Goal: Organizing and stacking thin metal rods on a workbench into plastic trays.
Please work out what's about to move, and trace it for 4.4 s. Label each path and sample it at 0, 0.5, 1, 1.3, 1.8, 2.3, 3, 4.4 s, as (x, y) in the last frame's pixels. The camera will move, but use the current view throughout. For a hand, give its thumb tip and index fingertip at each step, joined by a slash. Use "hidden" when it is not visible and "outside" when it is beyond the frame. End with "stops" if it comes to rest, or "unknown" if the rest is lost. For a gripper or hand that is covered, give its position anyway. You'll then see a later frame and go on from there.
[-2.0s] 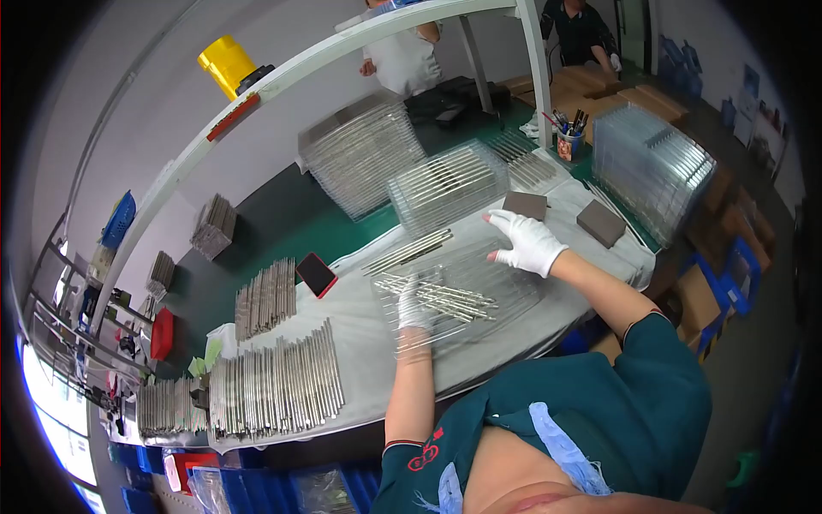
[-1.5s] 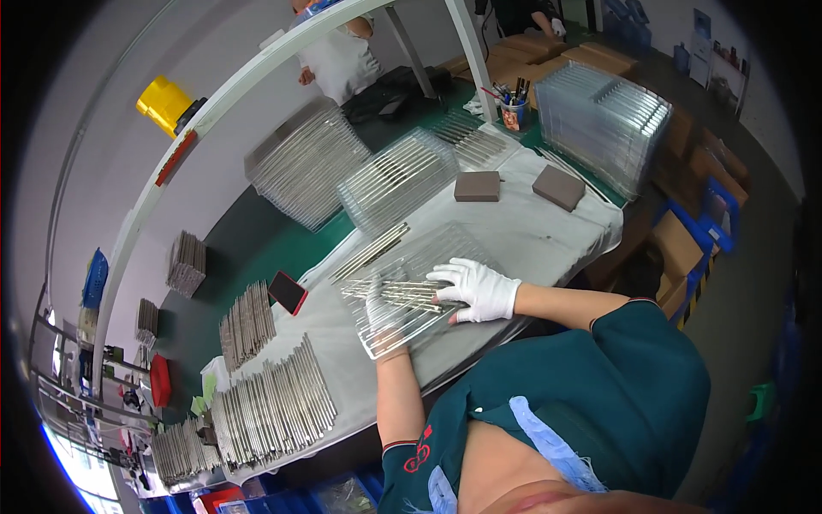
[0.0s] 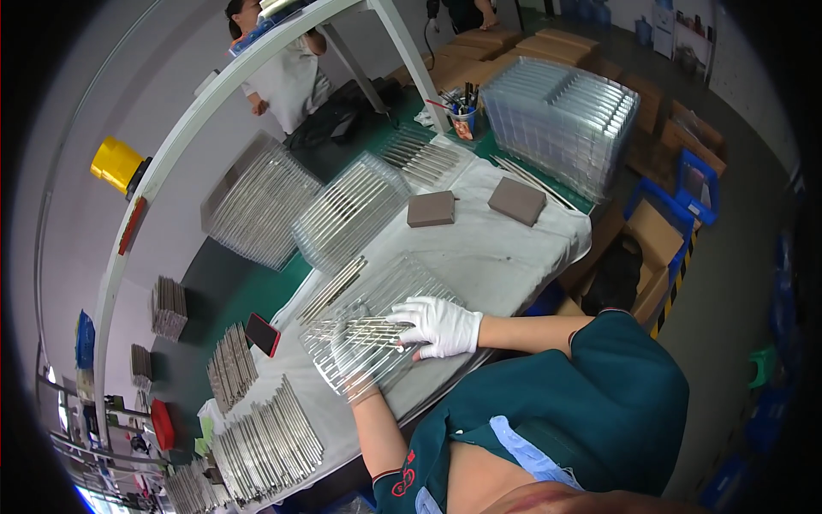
clear plastic tray: (380, 326) (378, 326) (329, 346) (321, 329) (314, 309) (298, 184) (340, 200) (339, 201)
bunch of thin metal rods: (372, 328) (372, 328) (382, 322) (382, 320) (386, 321) (380, 318) (382, 317) (375, 275)
right hand: (419, 360)/(403, 342) (421, 361)/(404, 341) (388, 338)/(379, 327) (382, 328)/(372, 320) (387, 296)/(372, 288) (355, 172)/(347, 162) (367, 203)/(361, 201) (371, 283)/(370, 282)

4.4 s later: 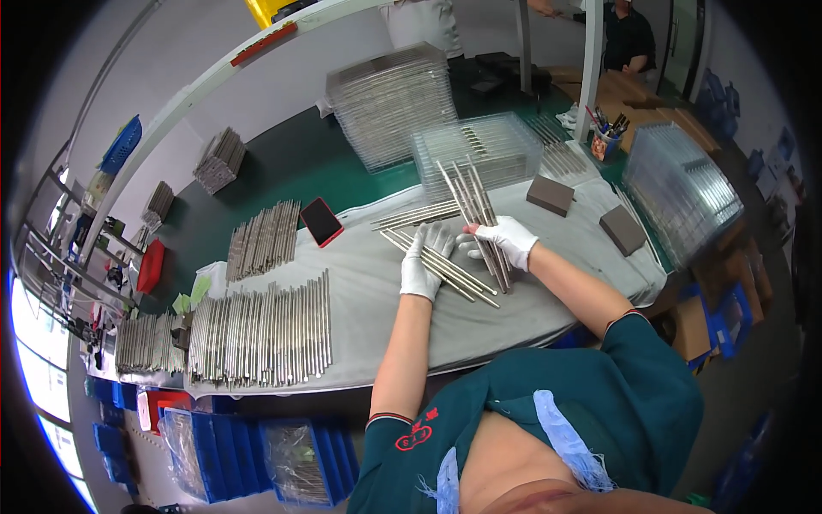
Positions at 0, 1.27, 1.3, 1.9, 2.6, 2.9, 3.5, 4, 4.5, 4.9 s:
bunch of thin metal rods: (475, 221) (496, 215) (490, 214) (464, 250) (466, 255) (467, 254) (476, 224) (500, 220) (503, 222) (492, 219)
right hand: (470, 226)/(464, 226) (483, 236)/(476, 235) (479, 236)/(473, 235) (460, 264)/(459, 272) (459, 269)/(461, 275) (457, 267)/(462, 274) (473, 244)/(467, 252) (483, 241)/(477, 235) (483, 246)/(475, 238) (485, 246)/(475, 242)

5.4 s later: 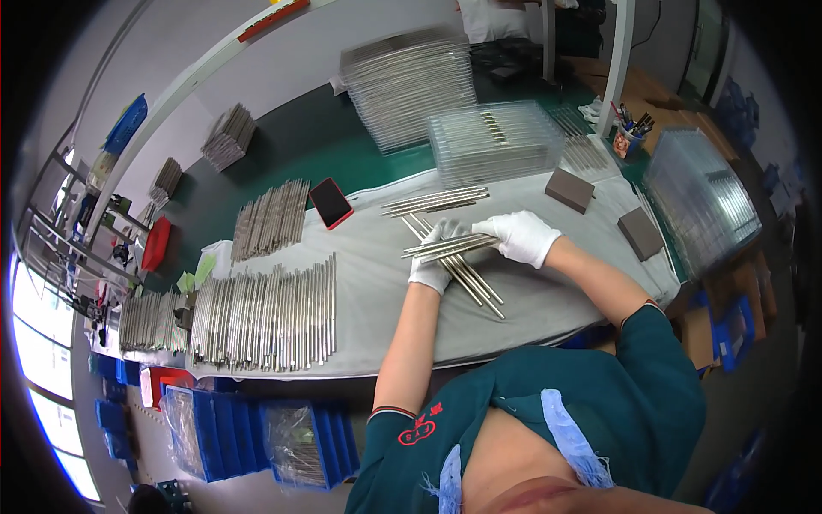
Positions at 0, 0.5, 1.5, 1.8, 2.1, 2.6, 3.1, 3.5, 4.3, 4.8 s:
bunch of thin metal rods: (452, 245) (501, 128) (492, 136) (495, 131) (495, 120) (489, 133) (485, 130) (484, 131) (485, 134) (492, 136)
right hand: (493, 239)/(477, 233) (534, 130)/(528, 123) (521, 135)/(514, 128) (526, 133)/(519, 124) (526, 123)/(519, 114) (517, 131)/(511, 122) (510, 128)/(504, 118) (506, 124)/(501, 116) (493, 126)/(490, 116) (458, 271)/(454, 289)

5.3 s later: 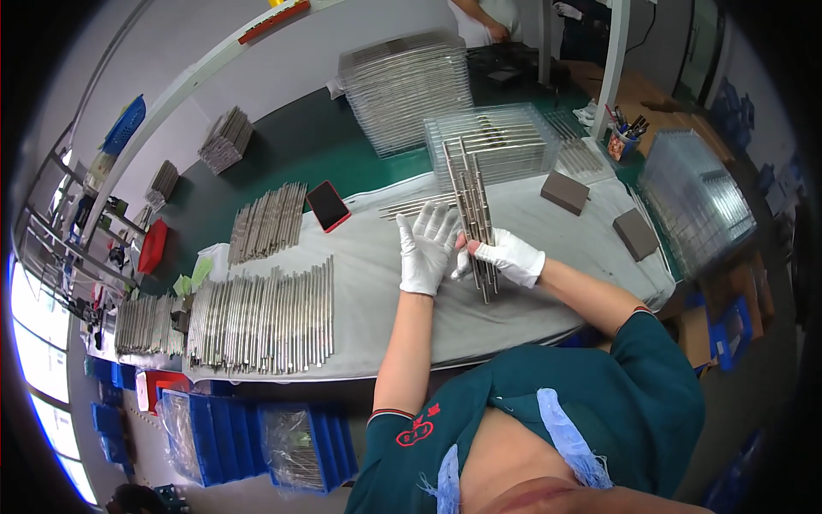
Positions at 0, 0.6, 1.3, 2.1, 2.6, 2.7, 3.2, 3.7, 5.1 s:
bunch of thin metal rods: (471, 218) (460, 234) (474, 250) (468, 257) (461, 232) (460, 246) (466, 261) (465, 256) (485, 260)
left hand: (395, 216)/(431, 203) (409, 217)/(447, 204) (495, 256)/(503, 238) (449, 212)/(466, 207) (444, 223)/(472, 197) (450, 220)/(472, 200) (446, 215)/(462, 211) (444, 214)/(458, 209) (463, 218)/(482, 219)
right hand: (467, 244)/(456, 250) (461, 267)/(453, 266) (465, 294)/(451, 268) (474, 274)/(464, 278) (467, 266)/(458, 260) (469, 275)/(459, 272) (472, 278)/(462, 284) (490, 258)/(463, 285) (487, 268)/(474, 277)

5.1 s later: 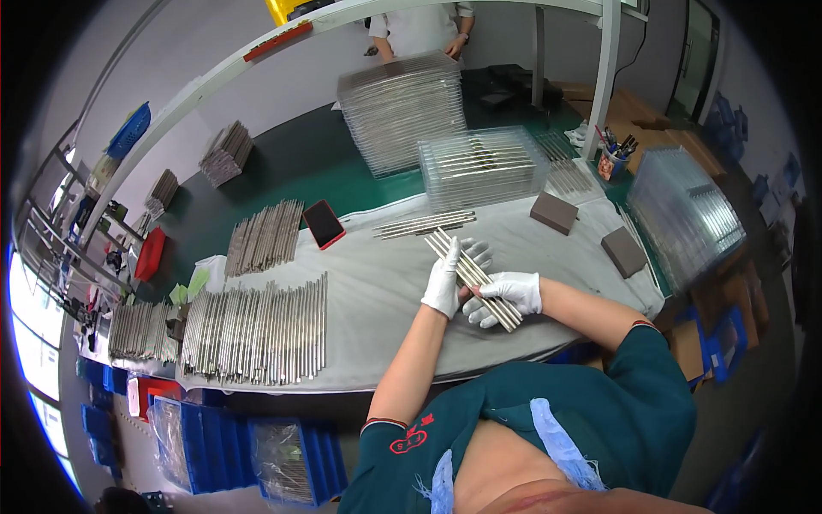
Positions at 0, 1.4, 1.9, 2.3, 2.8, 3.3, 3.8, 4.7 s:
clear plastic tray: hidden (685, 199) (685, 199) (685, 199) (692, 198) (697, 193) (691, 197) (627, 70)
bunch of thin metal rods: (473, 279) (462, 140) (465, 140) (473, 144) stops
left hand: (451, 237)/(470, 239) (426, 244)/(462, 243) (428, 244)/(464, 243) (428, 242)/(462, 240) (424, 238)/(459, 235) (425, 231)/(460, 228) (417, 235)/(449, 232) (412, 240)/(445, 237)
right hand: (475, 286)/(462, 295) (484, 136)/(480, 130) (487, 129)/(486, 128) (490, 160)/(487, 147) (717, 243)/(730, 233) (727, 235)/(728, 234) (729, 220)/(733, 231) (710, 109)/(710, 104)

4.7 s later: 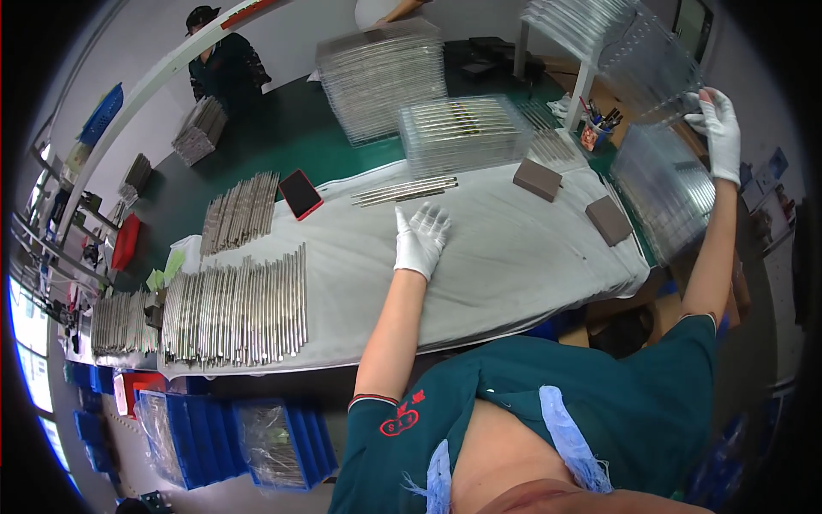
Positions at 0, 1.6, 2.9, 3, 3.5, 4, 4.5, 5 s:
clear plastic tray: (619, 49) (466, 121) stops
brown sanding sponge: (609, 220) (609, 220) (606, 195) (603, 191) (610, 199) stops
right hand: (701, 92)/(700, 88) (445, 157)/(441, 127) (606, 217)/(615, 185) (587, 207)/(593, 172) (542, 183)/(533, 153) (547, 209)/(548, 207) (497, 198)/(500, 195) (535, 262)/(536, 258)

